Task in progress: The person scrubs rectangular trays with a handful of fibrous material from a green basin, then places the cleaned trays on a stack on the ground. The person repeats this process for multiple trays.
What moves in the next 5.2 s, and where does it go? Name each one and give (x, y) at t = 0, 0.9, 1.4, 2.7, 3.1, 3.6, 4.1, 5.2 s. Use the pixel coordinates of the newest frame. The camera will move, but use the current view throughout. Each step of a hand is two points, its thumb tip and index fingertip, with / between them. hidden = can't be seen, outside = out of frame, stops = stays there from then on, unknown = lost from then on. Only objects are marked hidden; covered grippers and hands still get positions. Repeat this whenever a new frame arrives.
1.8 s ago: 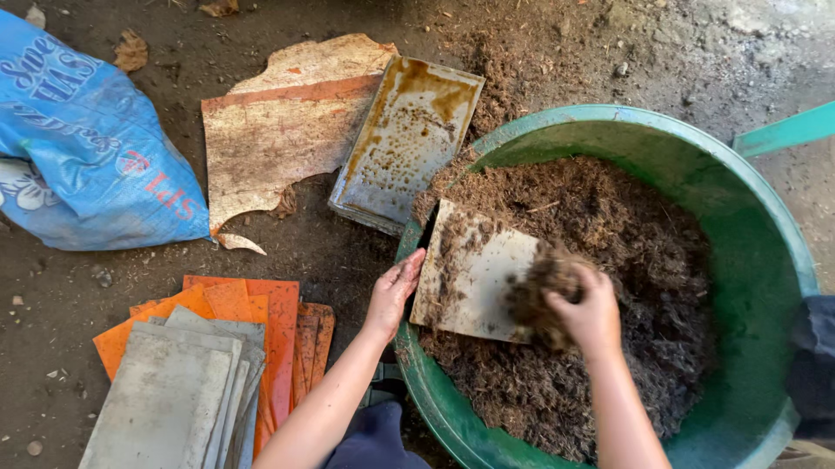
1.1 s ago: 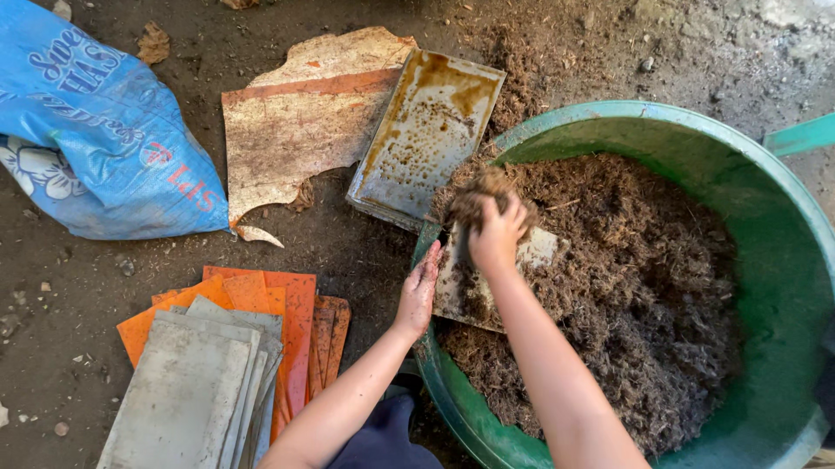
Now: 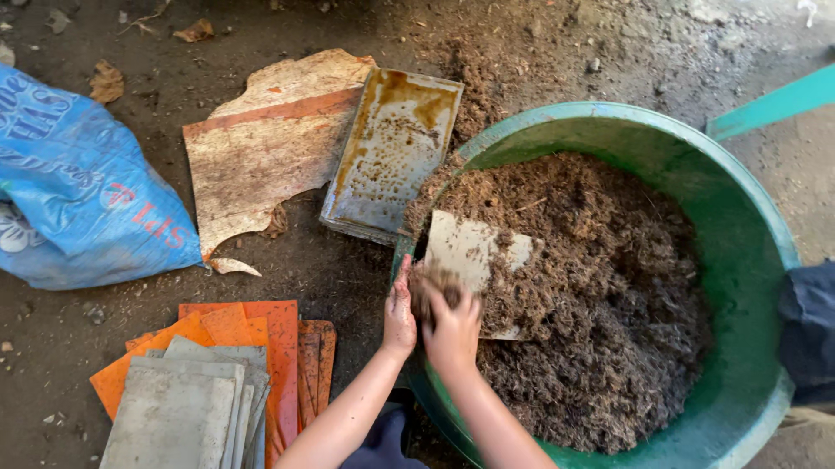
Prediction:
rectangular metal tray: (478, 271) (452, 279) (464, 285) (399, 251) (465, 231) (609, 212) (457, 259) (454, 224)
handful of brown fibre: (437, 289) (561, 284) hidden hidden hidden hidden (558, 307) (530, 309)
left hand: (397, 283)/(407, 259) (392, 284)/(390, 258) (385, 289)/(384, 261) (483, 287)/(514, 285) (524, 229)/(536, 227) (572, 152)/(601, 142) (391, 237)/(382, 229) (372, 241)/(362, 219)
right hand: (429, 326)/(424, 288) (509, 264)/(526, 246) (439, 258)/(445, 231) (541, 373)/(539, 311) (534, 368)/(537, 311) (538, 363)/(536, 307) (542, 323)/(561, 285) (509, 322)/(521, 300)

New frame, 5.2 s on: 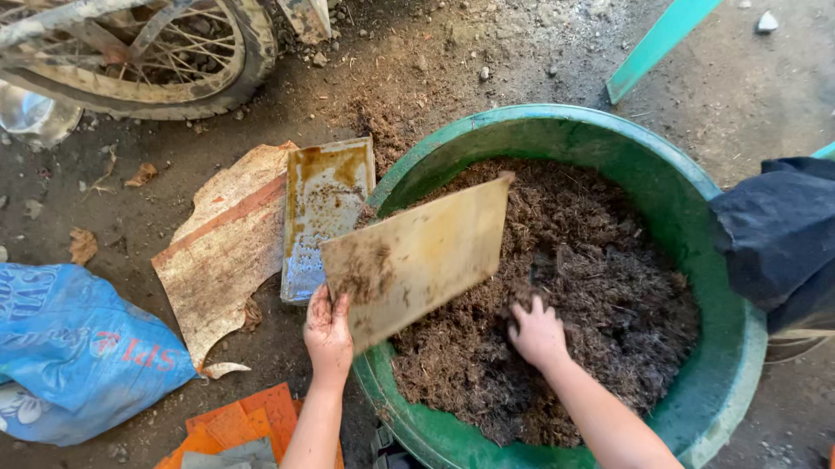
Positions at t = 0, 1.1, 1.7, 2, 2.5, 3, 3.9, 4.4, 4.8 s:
rectangular metal tray: (415, 258) (438, 320) (421, 326) (431, 328) (433, 316) (431, 318) (440, 321) (441, 321) (454, 313)
handful of brown fibre: (526, 310) (425, 314) (492, 260) (405, 286) (471, 329) (525, 293) (418, 298) (529, 291) (435, 267)
left hand: (343, 301)/(329, 284) (382, 329)/(367, 315) (364, 344)/(362, 326) (359, 345)/(351, 330) (363, 338)/(357, 323) (364, 340)/(356, 325) (370, 343)/(361, 326) (374, 344)/(366, 328) (385, 331)/(380, 316)
right hand: (510, 330)/(515, 303) (412, 334)/(424, 286) (478, 270)/(484, 257) (406, 292)/(394, 283) (469, 352)/(472, 326) (517, 307)/(517, 290) (419, 325)/(417, 306) (523, 310)/(528, 293) (432, 283)/(431, 268)

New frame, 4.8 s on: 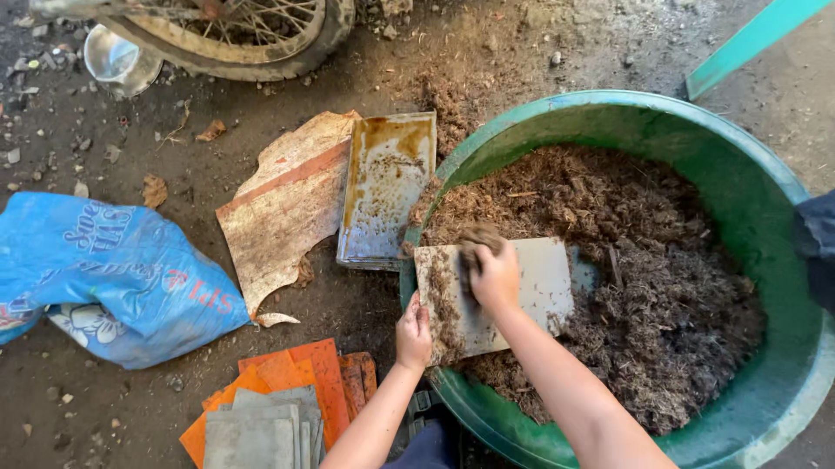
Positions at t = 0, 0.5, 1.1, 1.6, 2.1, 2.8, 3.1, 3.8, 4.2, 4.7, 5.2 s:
rectangular metal tray: (493, 297) (498, 296) (501, 292) (497, 297) (499, 288) (485, 295) (481, 303) (341, 246) (413, 272) (454, 307) (453, 303)
handful of brown fibre: (480, 249) (520, 290) (449, 312) (494, 333) (470, 339) (504, 311) (542, 296) (539, 309) (537, 316) (464, 262) (421, 262)
left hand: (424, 306)/(419, 291) (431, 308)/(424, 293) (428, 314)/(423, 294) (418, 298)/(427, 299) (422, 283)/(422, 279) (429, 302)/(419, 291) (426, 311)/(418, 300) (275, 300)/(251, 288) (349, 296)/(343, 285) (390, 315)/(377, 306) (389, 309)/(377, 299)
right hand: (475, 265)/(476, 249) (517, 309)/(513, 299) (459, 340)/(448, 325) (491, 345)/(486, 325) (477, 368)/(461, 358) (502, 321)/(497, 313) (539, 296)/(543, 295) (466, 318)/(475, 275) (537, 346)/(538, 302) (445, 289)/(442, 270) (409, 270)/(410, 247)

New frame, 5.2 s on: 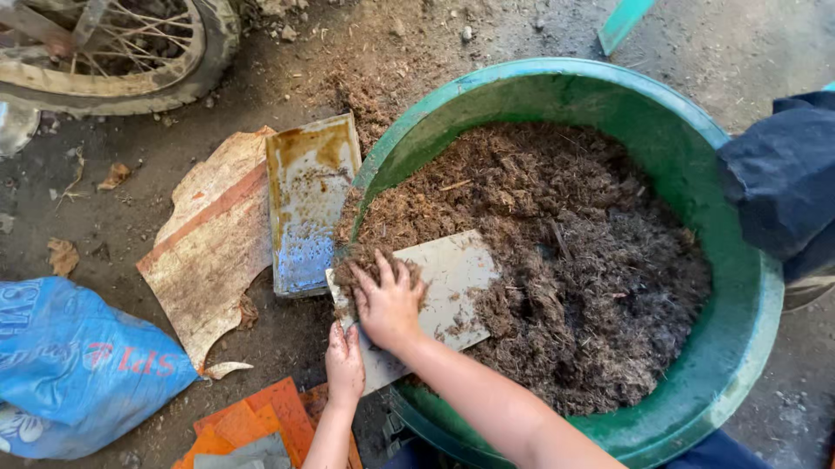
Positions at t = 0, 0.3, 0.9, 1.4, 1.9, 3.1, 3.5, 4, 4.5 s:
rectangular metal tray: (417, 305) (412, 306) (425, 290) (440, 306) (340, 376) outside outside outside outside
rectangular metal tray: (313, 202) (313, 202) (313, 202) (313, 202) (313, 202) (313, 202) (313, 202) (313, 202) (285, 225)
handful of brown fibre: (372, 274) (502, 259) hidden hidden hidden hidden hidden hidden hidden
left hand: (352, 326)/(339, 317) (348, 328)/(336, 320) (328, 204)/(306, 175) (295, 164)/(305, 130) (169, 223)/(163, 205) outside (264, 410)/(223, 410) (296, 249)/(291, 252) (293, 275)/(293, 272)
right hand: (360, 284)/(357, 260) (480, 275)/(483, 256) (466, 297)/(475, 269) (498, 273)/(502, 253) (517, 291)/(515, 267) (533, 292)/(532, 262) (475, 350)/(458, 320) (471, 358)/(469, 316) (474, 366)/(480, 328)

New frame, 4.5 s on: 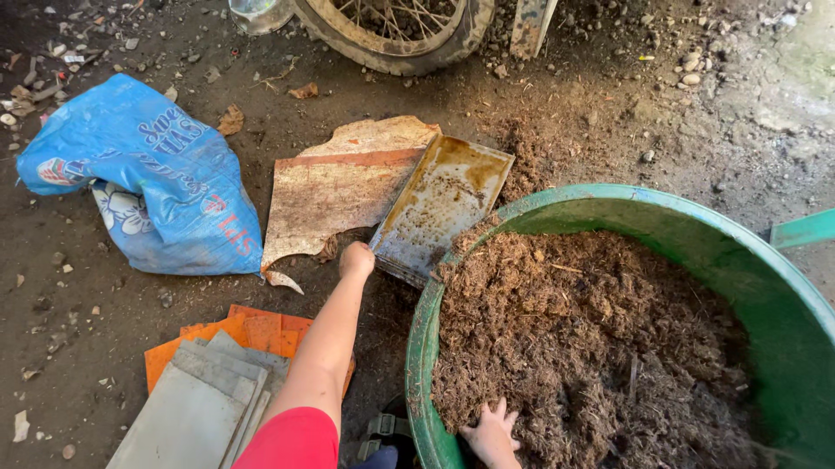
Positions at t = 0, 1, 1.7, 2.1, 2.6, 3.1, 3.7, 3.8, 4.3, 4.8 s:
rectangular metal tray: (441, 206) (434, 207) (439, 205) (444, 197) (390, 217) (411, 259) (603, 288) (604, 286) (597, 275) (608, 279)
left hand: (368, 246)/(368, 244) (387, 242)/(372, 249) (378, 231)/(373, 257) (378, 226)/(384, 233) (331, 171)/(330, 185) (335, 85)/(331, 94) (473, 184)/(468, 167) (442, 197)/(438, 186) (439, 215)/(439, 198) (442, 213)/(431, 197)
right hand: (458, 430)/(484, 401) (461, 419)/(490, 391) (458, 432)/(486, 405) (455, 434)/(484, 407) (466, 409)/(482, 373) (493, 410)/(502, 378) (457, 435)/(468, 405) (459, 432)/(469, 402) (456, 438)/(472, 408) (450, 439)/(464, 406)

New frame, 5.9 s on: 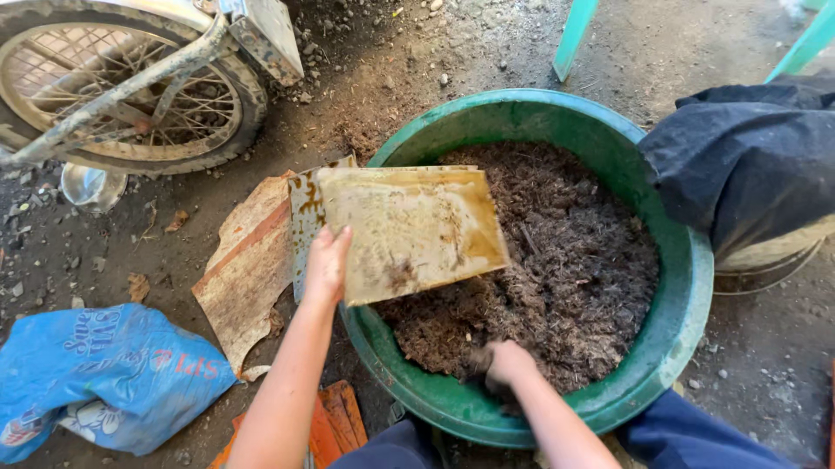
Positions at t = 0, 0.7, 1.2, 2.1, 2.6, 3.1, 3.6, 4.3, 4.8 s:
rectangular metal tray: (414, 234) (460, 333) (457, 338) (458, 335) (463, 324) (456, 321) (465, 320) (462, 330) (472, 325)
handful of brown fibre: (483, 361) (454, 331) (550, 291) (569, 299) (580, 303) (496, 275) (492, 308) (469, 275) (404, 304)
left hand: (354, 230)/(353, 228) (391, 344)/(380, 338) (393, 356)/(379, 340) (389, 357)/(376, 343) (404, 344)/(392, 332) (416, 325)/(402, 314) (412, 325)/(403, 314) (413, 339)/(395, 332) (412, 342)/(399, 335)
right hand: (485, 368)/(484, 354) (423, 332)/(423, 310) (537, 295)/(543, 273) (556, 281)/(540, 266) (576, 325)/(588, 286) (477, 294)/(512, 263) (494, 330)/(489, 310) (470, 287)/(463, 271) (413, 297)/(408, 270)

